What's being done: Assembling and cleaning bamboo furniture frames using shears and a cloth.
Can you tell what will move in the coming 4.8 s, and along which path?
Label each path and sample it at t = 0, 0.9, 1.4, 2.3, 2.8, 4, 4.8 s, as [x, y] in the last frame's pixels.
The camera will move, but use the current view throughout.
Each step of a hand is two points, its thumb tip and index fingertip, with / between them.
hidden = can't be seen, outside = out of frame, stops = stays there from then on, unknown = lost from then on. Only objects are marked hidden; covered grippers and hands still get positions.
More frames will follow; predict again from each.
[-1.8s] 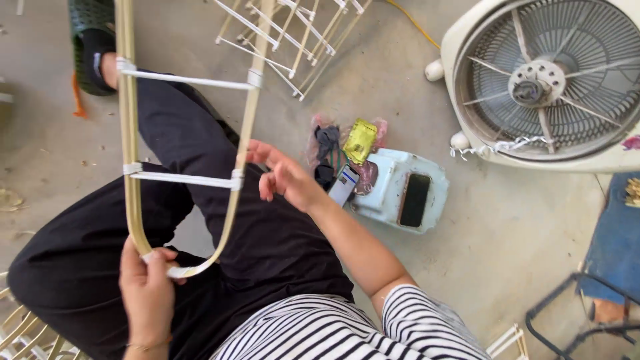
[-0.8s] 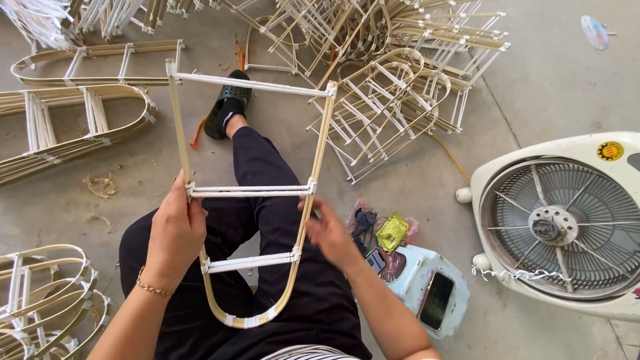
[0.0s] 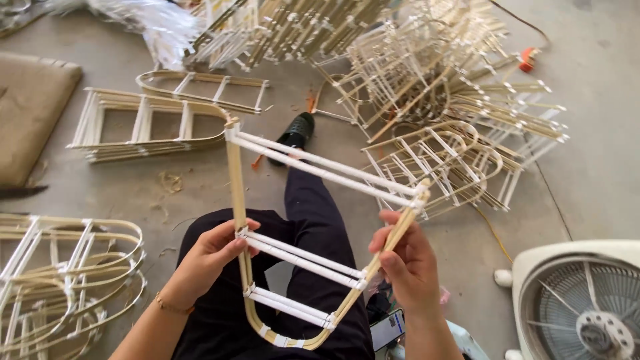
U-shaped bamboo frame with white rungs: [305, 252] [85, 196] stops
U-shaped bamboo frame with white rungs: [425, 165] [425, 165] [425, 165] [394, 186] [334, 156] [286, 236] [291, 233]
left hand: [245, 239]/[258, 226] [155, 234]/[122, 209] [200, 239]/[190, 222] [304, 208]/[289, 162] [279, 212]/[284, 201] [244, 282]/[242, 281] [246, 280]/[239, 283]
right hand: [385, 254]/[386, 216] [331, 234]/[329, 217] [372, 212]/[377, 207] [576, 224]/[567, 227] [379, 246]/[376, 205] [270, 289]/[268, 268] [258, 282]/[265, 276]

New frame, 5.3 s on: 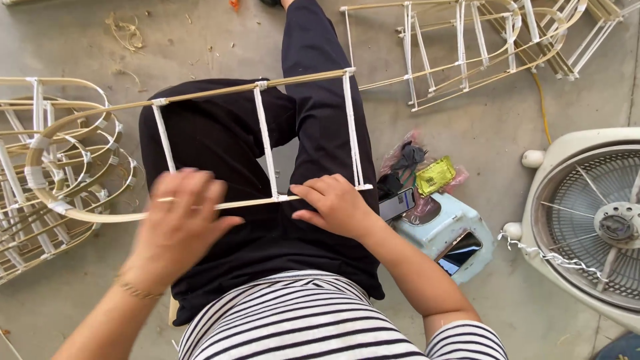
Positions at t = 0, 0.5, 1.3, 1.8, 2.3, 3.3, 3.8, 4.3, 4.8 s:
U-shaped bamboo frame with white rungs: [225, 150] [226, 160] [195, 122] [364, 87] [352, 96] [307, 171] [436, 127] [171, 166] [283, 105]
left hand: [237, 221]/[217, 184] [263, 212]/[261, 212] [241, 175]/[244, 173] [231, 143]/[154, 68] [216, 84]/outside [210, 110]/[234, 80] [294, 187]/[298, 146] [178, 127]/[189, 128] [252, 164]/[261, 169]
right hand: [296, 220]/[294, 189] [278, 216]/[284, 206] [341, 181]/[325, 144] [563, 30]/[517, 19] [491, 97]/[457, 71] [420, 192]/[435, 109] [498, 122]/[499, 80] [399, 168]/[406, 163] [399, 164]/[403, 153]

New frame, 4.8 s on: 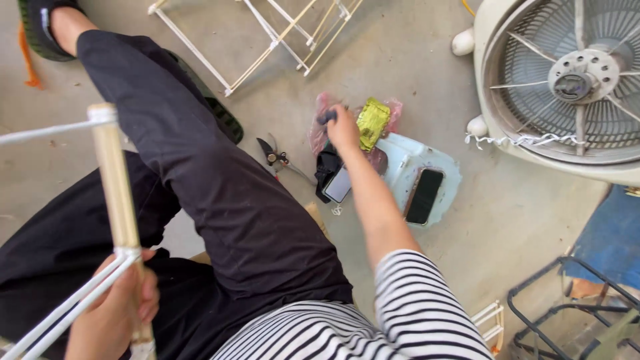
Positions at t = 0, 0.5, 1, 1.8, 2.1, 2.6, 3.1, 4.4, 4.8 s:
U-shaped bamboo frame with white rungs: [65, 240] [146, 280] [135, 283] [99, 189] [100, 182] [117, 164] [82, 116] [30, 133] [44, 180]
dark grey cloth: [327, 118] [162, 214] [128, 253] [153, 282] [164, 220] [125, 265] [98, 255] [88, 301] [125, 300]
left hand: [133, 261]/[153, 252] [173, 245]/[186, 251] [163, 255]/[178, 259] [150, 296]/[166, 278] [162, 292]/[177, 280] [173, 294]/[191, 284] [168, 314]/[186, 274] [168, 337]/[160, 328] [146, 326]/[147, 317]
right hand: [332, 119]/[331, 105] [168, 174]/[193, 144] [153, 207]/[153, 162] [134, 267]/[132, 246] [142, 218]/[143, 183] [143, 232]/[139, 192] [166, 191]/[161, 157] [148, 240]/[149, 228] [169, 243]/[169, 237]

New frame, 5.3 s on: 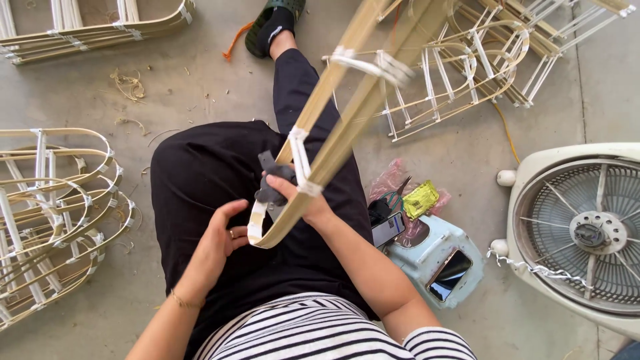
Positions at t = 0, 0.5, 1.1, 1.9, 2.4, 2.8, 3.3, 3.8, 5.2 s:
U-shaped bamboo frame with white rungs: [350, 85] [353, 91] [323, 84] [256, 133] [281, 198] [213, 232] [162, 145] [259, 83] [78, 102]
dark grey cloth: [275, 182] [275, 154] [299, 179] [236, 183] [276, 143] [274, 138] [275, 162] [389, 181] [389, 181]
left hand: [238, 221]/[247, 208] [252, 210]/[263, 204] [246, 207]/[256, 211] [238, 208]/[249, 212] [218, 219]/[248, 227] [238, 201]/[243, 221] [178, 160]/[196, 170] [200, 85]/[201, 72] [103, 200]/[109, 185]
right hand: [270, 179]/[267, 173] [278, 155]/[290, 134] [295, 163]/[292, 134] [248, 175]/[251, 152] [280, 141]/[279, 127] [265, 138]/[264, 125] [309, 166]/[312, 153] [372, 195]/[376, 165] [345, 180]/[341, 154]

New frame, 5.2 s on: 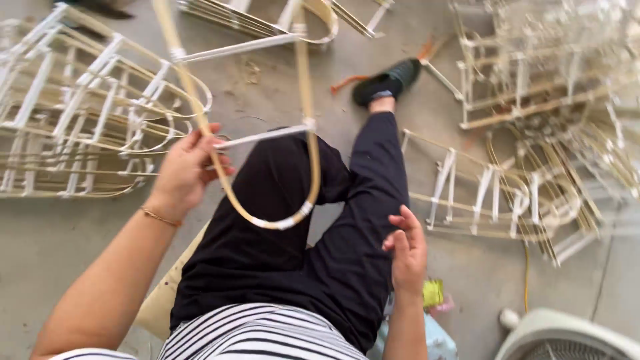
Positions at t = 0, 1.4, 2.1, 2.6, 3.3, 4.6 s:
U-shaped bamboo frame with white rungs: [462, 182] [462, 174] [439, 197] [393, 161] [341, 203] [456, 158]
left hand: [210, 140]/[218, 132] [247, 154]/[244, 137] [353, 199]/[369, 182] [307, 137]/[310, 134] [278, 232]/[284, 226] [366, 178]/[358, 90]
right hand: [398, 233]/[402, 210] [409, 192]/[413, 191] outside/[615, 198] [406, 215]/[411, 207] [314, 283]/[315, 261] [496, 226]/[520, 188]

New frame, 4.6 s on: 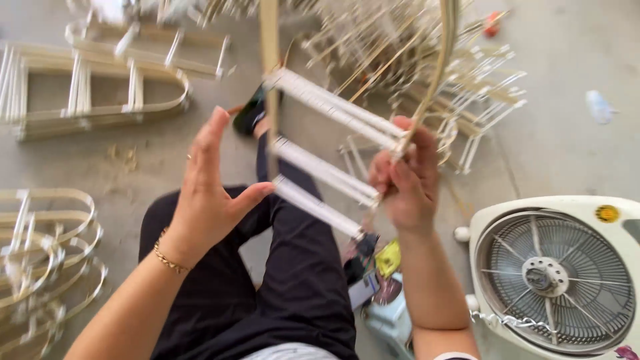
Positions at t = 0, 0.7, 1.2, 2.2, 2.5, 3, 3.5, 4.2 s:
U-shaped bamboo frame with white rungs: [335, 130] [319, 144] [320, 172] [313, 194] [302, 195] [254, 245] [262, 237] [262, 245]
right hand: [389, 167]/[392, 130] [377, 163]/[350, 158] unknown

